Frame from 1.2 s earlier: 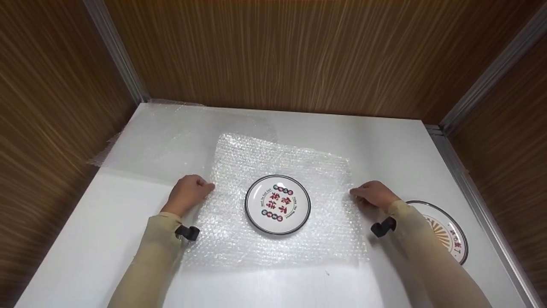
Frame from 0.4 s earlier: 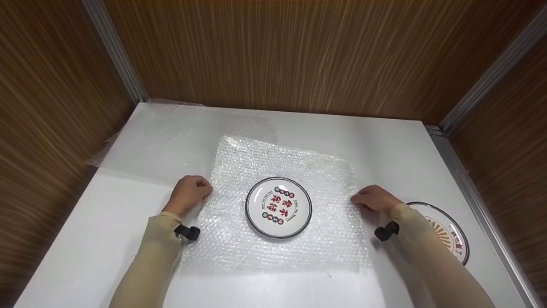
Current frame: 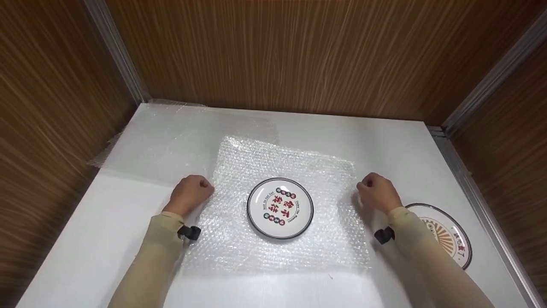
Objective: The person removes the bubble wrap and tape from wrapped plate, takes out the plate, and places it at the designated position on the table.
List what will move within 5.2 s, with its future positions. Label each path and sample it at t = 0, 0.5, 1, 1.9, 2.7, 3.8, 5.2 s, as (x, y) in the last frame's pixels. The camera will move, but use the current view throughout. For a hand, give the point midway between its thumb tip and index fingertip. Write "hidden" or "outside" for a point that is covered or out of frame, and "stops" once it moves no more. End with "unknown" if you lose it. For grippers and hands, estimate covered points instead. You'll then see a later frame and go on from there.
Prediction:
white plate with red characters and colored circles: (280, 208) (280, 208) (280, 208) (279, 208) (280, 208) (280, 207) (348, 190)
left hand: (214, 188) (240, 188) (255, 213) (250, 209) (252, 207) (258, 196) (252, 203)
right hand: (364, 186) (329, 196) (316, 204) (316, 203) (315, 203) (316, 206) (380, 188)

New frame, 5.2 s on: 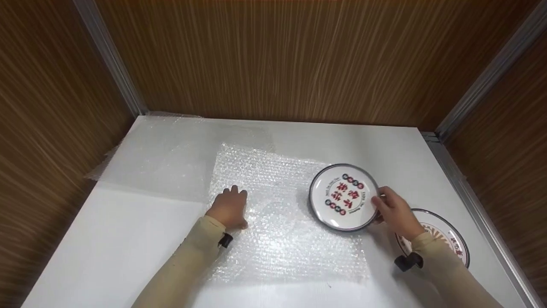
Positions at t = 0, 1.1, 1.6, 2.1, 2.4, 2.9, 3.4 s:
white plate with red characters and colored circles: (344, 197) (403, 176) stops
right hand: (376, 194) (429, 186) (425, 198) (418, 162) (350, 182) (321, 205) unknown

